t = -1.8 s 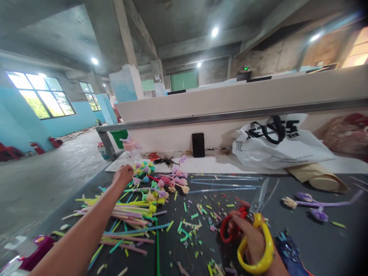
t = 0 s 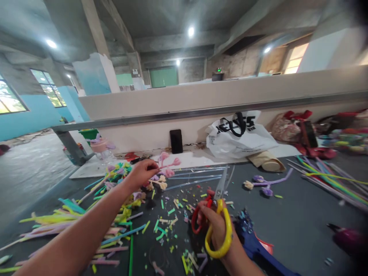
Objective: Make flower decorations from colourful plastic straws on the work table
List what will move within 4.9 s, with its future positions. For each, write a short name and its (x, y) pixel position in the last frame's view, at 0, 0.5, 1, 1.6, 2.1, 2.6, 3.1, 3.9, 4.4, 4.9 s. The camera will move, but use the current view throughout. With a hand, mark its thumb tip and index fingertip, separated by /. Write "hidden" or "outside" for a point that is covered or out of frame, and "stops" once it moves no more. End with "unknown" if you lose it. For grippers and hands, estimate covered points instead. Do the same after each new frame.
scissors with red and yellow handles: (216, 205) (219, 206) (213, 208) (205, 209) (205, 208) (204, 210) (202, 212) (204, 214) (216, 225) (238, 247)
pink straw flower sprig: (165, 165) (194, 195) (191, 199) (180, 210) (177, 208) (174, 214) (175, 215) (167, 207) (165, 204) (164, 204)
left hand: (159, 170)/(157, 172) (185, 204)/(180, 208) (185, 209)/(181, 212) (186, 213)/(186, 211) (181, 211)/(184, 208) (178, 211)/(182, 208) (181, 213)/(185, 210) (168, 199)/(173, 191) (166, 196)/(171, 190) (169, 199)/(171, 194)
right hand: (202, 203)/(211, 190) (205, 202)/(210, 191) (201, 207)/(200, 204) (196, 212)/(196, 195) (195, 208)/(197, 191) (195, 210)/(194, 193) (192, 212)/(193, 193) (196, 214)/(193, 196) unknown

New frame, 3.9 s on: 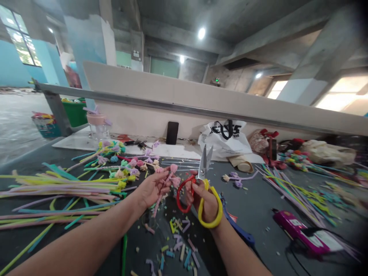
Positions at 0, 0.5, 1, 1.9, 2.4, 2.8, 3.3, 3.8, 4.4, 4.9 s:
scissors with red and yellow handles: (201, 185) (214, 187) (235, 192) (200, 184) (200, 186) (201, 185) (204, 188) (201, 187) (199, 187) (195, 186)
pink straw flower sprig: (168, 179) (166, 177) (166, 177) (172, 181) (175, 183) (176, 183) (182, 188) (177, 202) (170, 184) (178, 187)
left hand: (169, 173)/(173, 169) (167, 171)/(171, 168) (170, 173)/(171, 171) (174, 179)/(176, 178) (181, 188)/(183, 182) (184, 189)/(186, 184) (181, 188)/(188, 184) (183, 191)/(186, 186) (173, 180)/(177, 178) (179, 176)/(179, 171)

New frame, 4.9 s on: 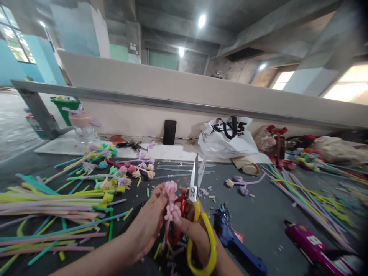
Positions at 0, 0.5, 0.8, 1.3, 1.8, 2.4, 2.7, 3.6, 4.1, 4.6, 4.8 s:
scissors with red and yellow handles: (191, 204) (196, 202) (196, 203) (196, 203) (198, 200) (196, 202) (196, 202) (197, 201) (193, 205) (191, 205) (189, 204)
pink straw flower sprig: (171, 205) (176, 201) (175, 198) (177, 197) (177, 199) (162, 187) (167, 191) (168, 196) (165, 191) (162, 186) (163, 186)
left hand: (172, 192)/(173, 183) (175, 197)/(175, 182) (172, 195)/(175, 182) (178, 204)/(182, 199) (183, 211)/(178, 187) (164, 188)/(163, 175) (167, 191)/(168, 178) (171, 199)/(173, 196) (167, 193)/(169, 191) (163, 191)/(166, 184) (164, 190)/(165, 184)
right hand: (178, 219)/(183, 189) (185, 202)/(184, 188) (188, 198)/(187, 189) (185, 201)/(187, 184) (189, 202)/(187, 189) (188, 201)/(187, 194) (187, 201)/(187, 187) (186, 199)/(184, 200) (184, 202)/(184, 197) (183, 204)/(181, 198) (180, 206)/(178, 202)

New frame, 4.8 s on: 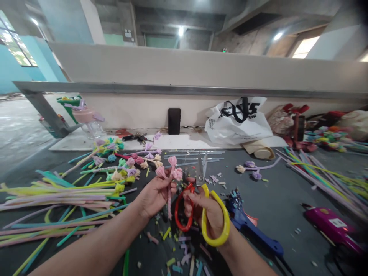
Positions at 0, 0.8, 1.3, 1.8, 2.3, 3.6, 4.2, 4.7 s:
pink straw flower sprig: (171, 175) (176, 186) (177, 188) (173, 178) (177, 177) (180, 180) (182, 189) (169, 180)
left hand: (173, 179)/(173, 172) (179, 193)/(180, 186) (179, 195)/(178, 188) (175, 182)/(177, 174) (177, 186)/(178, 175) (177, 184)/(176, 181) (182, 193)/(184, 192) (172, 182)/(173, 186)
right hand: (189, 194)/(187, 189) (193, 192)/(191, 180) (193, 190)/(192, 184) (195, 186)/(196, 189) (195, 187)/(195, 190) unknown

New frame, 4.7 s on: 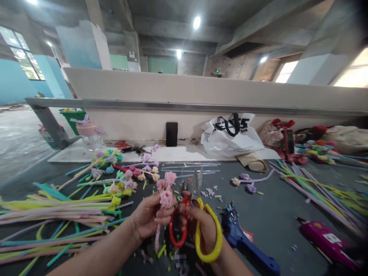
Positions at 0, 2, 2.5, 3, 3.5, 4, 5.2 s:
pink straw flower sprig: (165, 193) (96, 138) (113, 146) (114, 151) stops
lilac straw flower sprig: (147, 161) (147, 161) (147, 161) (147, 161) (149, 161) (179, 169) (179, 212)
left hand: (167, 195)/(169, 199) (101, 146)/(103, 144) (115, 152)/(114, 151) (127, 162)/(127, 157) (145, 163)/(145, 159) (169, 177)/(166, 180) (171, 224)/(174, 209)
right hand: (185, 207)/(184, 199) (182, 205)/(181, 207) (184, 204)/(183, 207) (183, 206)/(182, 205) (183, 207)/(181, 204) (186, 207)/(182, 203) (188, 203)/(179, 199)

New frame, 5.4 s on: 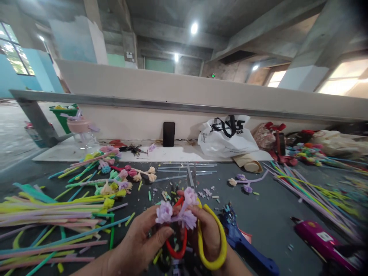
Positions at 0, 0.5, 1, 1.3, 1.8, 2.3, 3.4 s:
scissors with red and yellow handles: (194, 207) (196, 206) (195, 207) (198, 206) (196, 207) (191, 207) (202, 204)
lilac straw flower sprig: (179, 214) (173, 208) (173, 199) (170, 195) (175, 211) (159, 208) (173, 217)
left hand: (168, 230)/(176, 212) (168, 214)/(169, 214) (162, 208)/(167, 216) (165, 206)/(167, 208) (168, 213)/(169, 211) (162, 209)/(166, 209) (171, 223)/(173, 222)
right hand: (188, 204)/(178, 200) (189, 202)/(184, 209) (186, 208)/(181, 214) (189, 207)/(186, 192) (190, 200)/(181, 196) (185, 201)/(180, 209) (194, 199)/(191, 198)

